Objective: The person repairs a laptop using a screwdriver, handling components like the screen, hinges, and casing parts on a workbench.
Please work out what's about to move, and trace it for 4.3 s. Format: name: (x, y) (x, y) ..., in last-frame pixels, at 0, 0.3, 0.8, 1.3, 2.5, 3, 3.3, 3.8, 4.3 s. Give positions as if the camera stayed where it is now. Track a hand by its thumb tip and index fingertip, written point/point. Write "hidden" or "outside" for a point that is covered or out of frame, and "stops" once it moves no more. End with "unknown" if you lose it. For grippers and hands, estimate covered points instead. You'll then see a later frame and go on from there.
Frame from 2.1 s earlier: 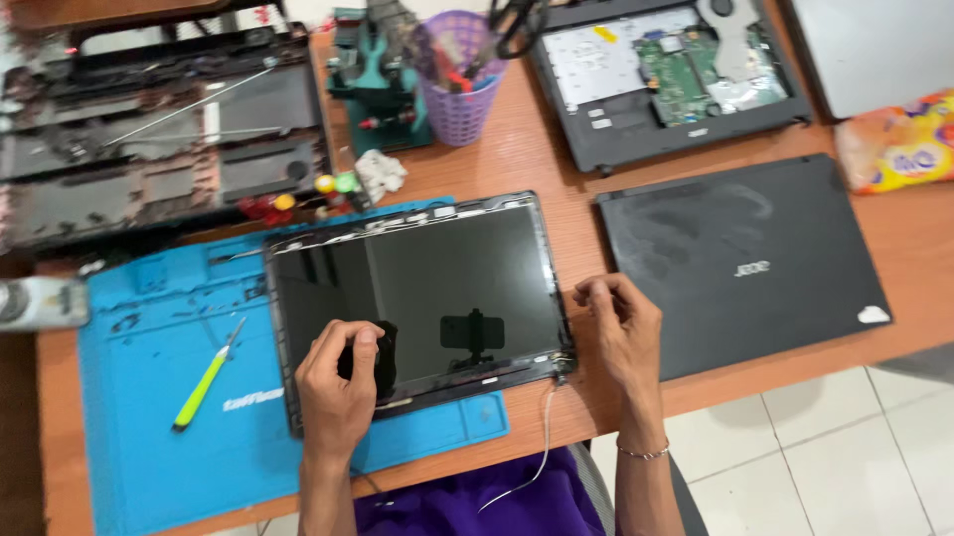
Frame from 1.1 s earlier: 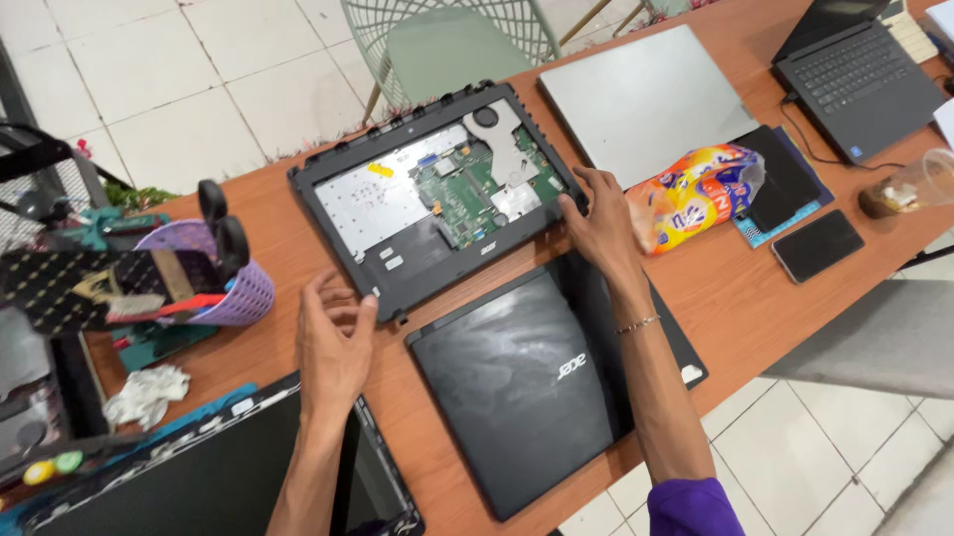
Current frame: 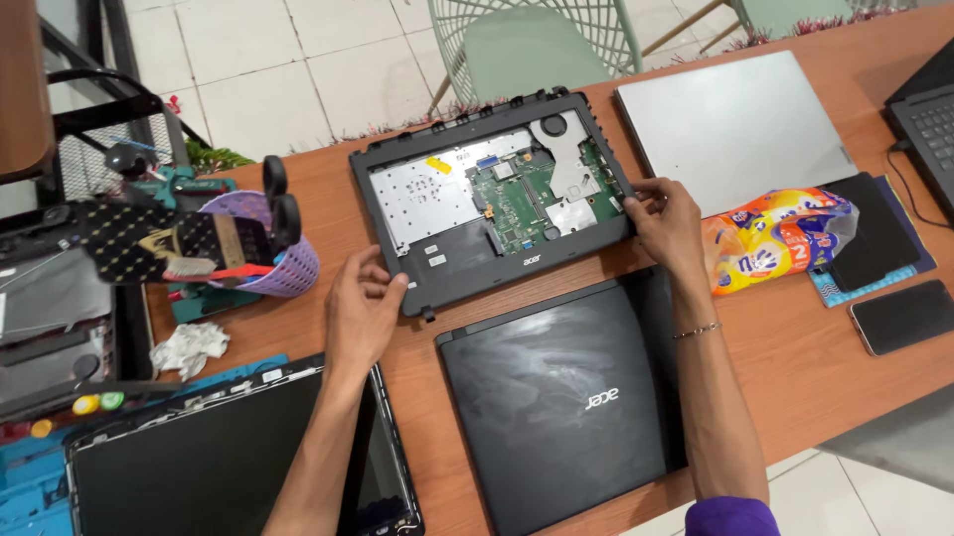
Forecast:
metal hinge with long bracket: outside outside outside outside outside outside outside outside (101, 490)
left hand: (405, 279)/(377, 249) (390, 309)/(377, 281) (142, 495)/(146, 467) outside outside outside outside outside outside
right hand: (629, 202)/(640, 187) (608, 232)/(630, 196) (327, 402)/(326, 367) outside outside/(17, 338) outside/(29, 349) (4, 336)/(23, 340) outside (259, 515)/(266, 501)

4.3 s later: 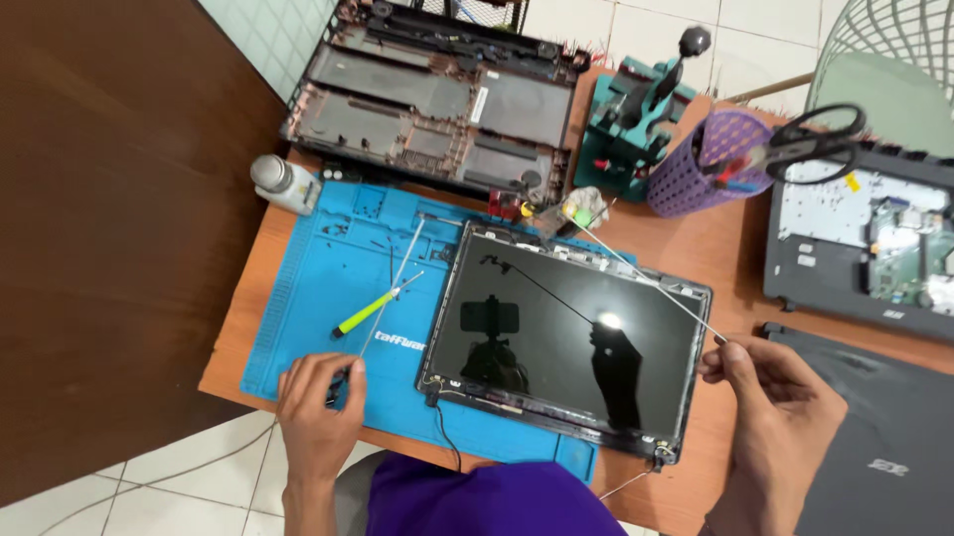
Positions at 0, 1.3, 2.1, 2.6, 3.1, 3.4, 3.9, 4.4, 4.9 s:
metal hinge with long bracket: (634, 268) (540, 344) (447, 335) (444, 322) (452, 310) (454, 307) (451, 300) stops
metal hinge with long bracket: (383, 305) (407, 301) stops
left hand: (359, 365)/(354, 364) (436, 348)/(441, 329) (394, 451)/(390, 436) (404, 432)/(414, 419) (417, 413)/(425, 402) (421, 415)/(423, 399) (411, 414)/(417, 397) stops
right hand: (729, 348)/(726, 342) (650, 349)/(644, 342) (493, 272)/(492, 248) (475, 286)/(478, 253) (491, 285)/(503, 254) (485, 273)/(495, 237) (485, 257)/(491, 229) (482, 254)/(482, 227) (480, 253)/(478, 223)

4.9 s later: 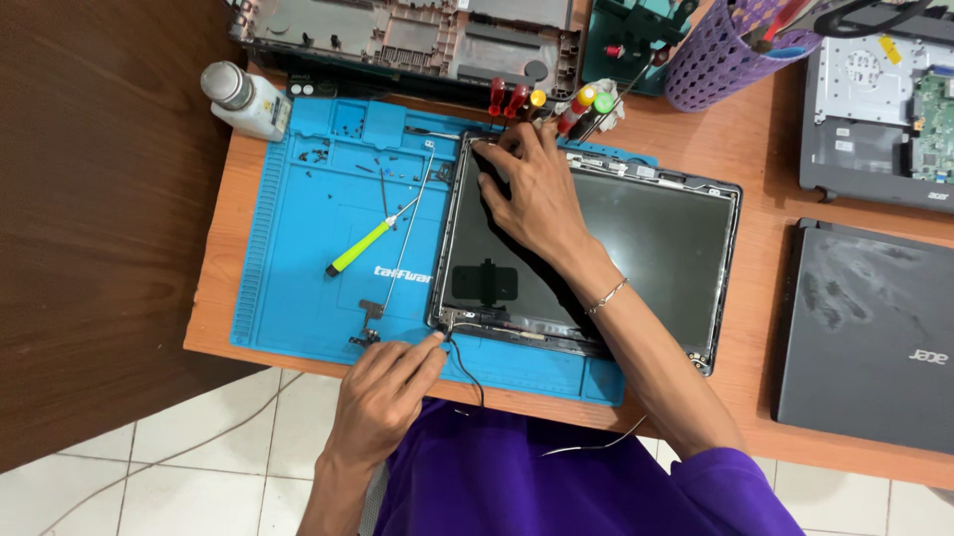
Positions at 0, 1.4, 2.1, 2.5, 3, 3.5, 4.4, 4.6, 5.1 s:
left hand: (421, 364)/(433, 351) (437, 360)/(437, 329) (438, 359)/(435, 331) (441, 362)/(439, 316) (436, 360)/(436, 314) (436, 353)/(438, 310) (447, 358)/(444, 310) (459, 358)/(448, 308) (465, 362)/(450, 303)
right hand: (486, 181)/(481, 145) (468, 195)/(477, 144) (468, 194)/(478, 144) (467, 195)/(476, 145) (467, 194)/(478, 144) (466, 198)/(478, 140) (456, 214)/(478, 139) stops

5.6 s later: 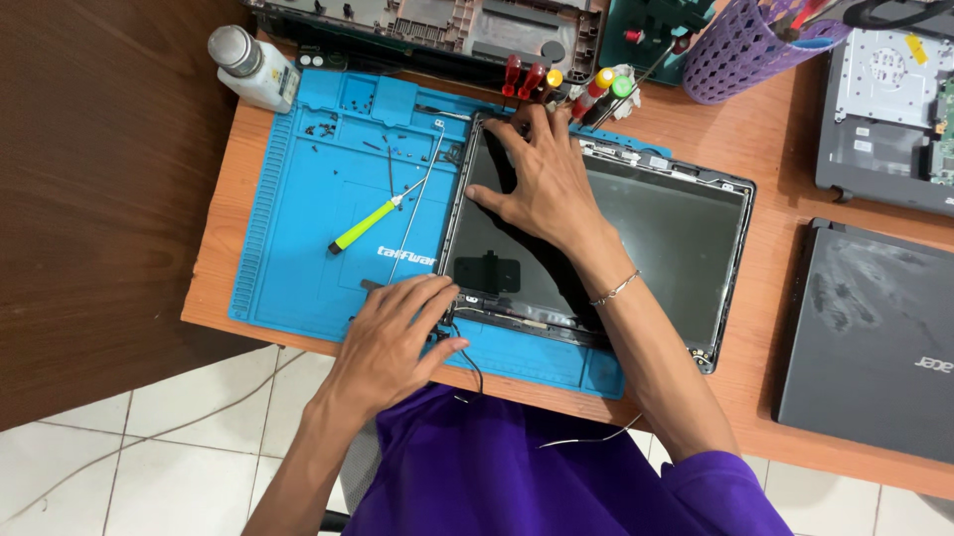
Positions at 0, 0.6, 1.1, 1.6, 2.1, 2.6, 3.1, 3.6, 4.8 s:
left hand: (463, 346)/(452, 288) (458, 338)/(446, 299) (459, 334)/(448, 297) (458, 327)/(446, 290) (450, 312)/(450, 272) (459, 303)/(453, 262) (465, 171)/(477, 128) (470, 167)/(486, 125) (457, 207)/(470, 166)
right hand: (472, 199)/(491, 123) (473, 197)/(499, 128) (475, 197)/(496, 123) (476, 196)/(502, 127) (475, 192)/(494, 120) (476, 199)/(494, 130) (478, 200)/(500, 133) (482, 199)/(501, 128) (491, 335)/(456, 306)

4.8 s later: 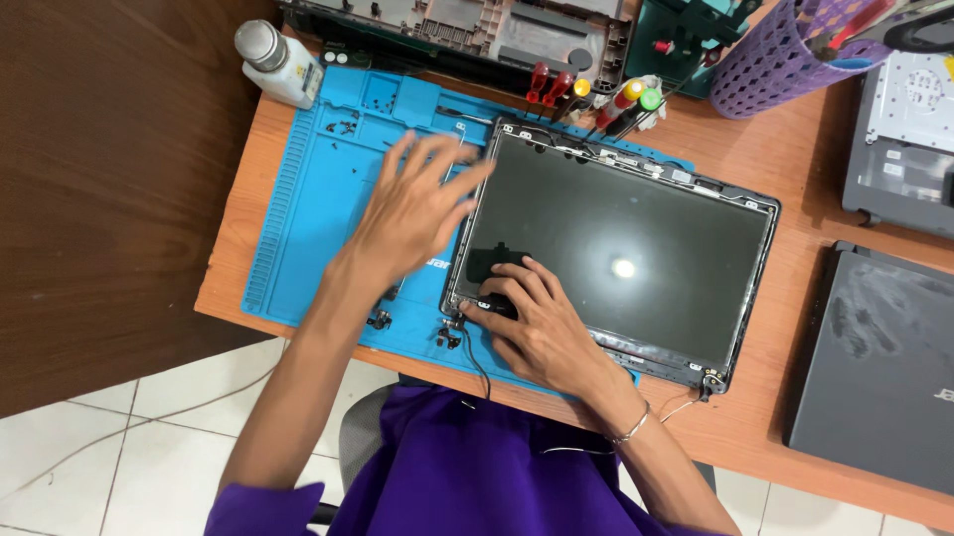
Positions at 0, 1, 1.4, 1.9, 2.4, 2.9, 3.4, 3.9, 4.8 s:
left hand: (469, 209)/(485, 169) (437, 346)/(453, 325) (443, 354)/(452, 322) (480, 165)/(485, 147) (478, 160)/(492, 141) (486, 155)/(502, 125) (473, 152)/(497, 128) (486, 171)/(502, 130) (460, 156)/(502, 129)

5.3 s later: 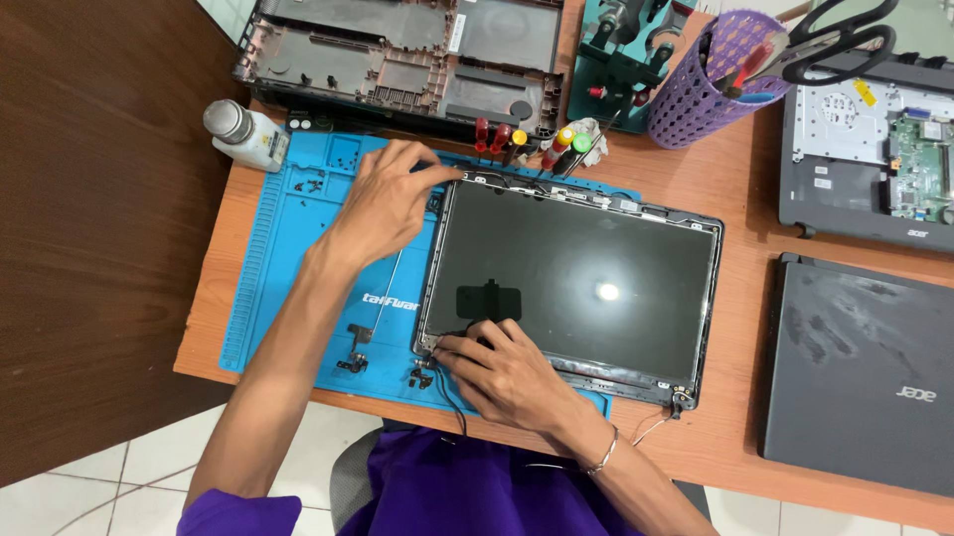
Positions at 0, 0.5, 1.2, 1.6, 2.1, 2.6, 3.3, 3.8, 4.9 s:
lime green screwdriver: hidden (362, 271) (332, 268) (331, 271) (338, 272) (400, 285) (409, 275) (412, 271) (413, 264)
left hand: (416, 194)/(454, 174) (366, 279)/(353, 266) (321, 282)/(320, 275) (319, 283)/(319, 276) (323, 282)/(324, 275) (379, 289)/(380, 290) (389, 281)/(389, 278) (386, 279)/(387, 276) (394, 276)/(397, 259)
right hand: (460, 380)/(441, 355) (463, 380)/(447, 353) (462, 347)/(447, 320) (455, 297)/(446, 269) (460, 287)/(456, 256) (463, 286)/(460, 271) (475, 270)/(478, 264) stops

